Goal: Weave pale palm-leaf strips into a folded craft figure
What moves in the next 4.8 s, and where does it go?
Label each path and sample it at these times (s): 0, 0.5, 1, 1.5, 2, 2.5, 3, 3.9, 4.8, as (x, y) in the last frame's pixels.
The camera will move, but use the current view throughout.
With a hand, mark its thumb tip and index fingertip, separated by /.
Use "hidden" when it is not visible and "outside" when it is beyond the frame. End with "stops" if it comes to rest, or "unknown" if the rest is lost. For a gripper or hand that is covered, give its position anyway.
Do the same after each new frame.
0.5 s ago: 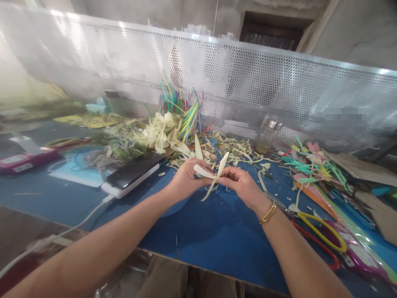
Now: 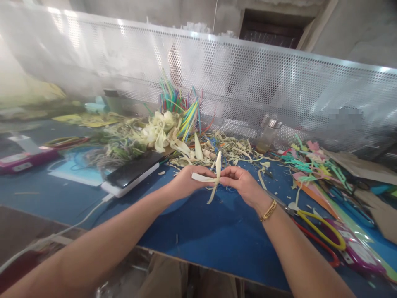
pale folded palm-leaf figure: (216, 180) (216, 178) (209, 170) (207, 174) (207, 178) (211, 169) (219, 177) (219, 176) (226, 176)
left hand: (218, 187)/(217, 183) (218, 182)/(212, 179) (216, 177)/(210, 165) (217, 181)/(216, 175) (212, 181)/(209, 180) (214, 173)/(209, 168) (214, 185)/(219, 173) (216, 177)/(216, 174) (217, 188)/(225, 186)
right hand: (219, 181)/(220, 179) (218, 176)/(224, 172) (218, 183)/(215, 186) (222, 177)/(222, 183) (223, 179)/(219, 182) (221, 181)/(217, 180) (223, 170)/(221, 174) (226, 168)/(226, 173) (234, 162)/(231, 173)

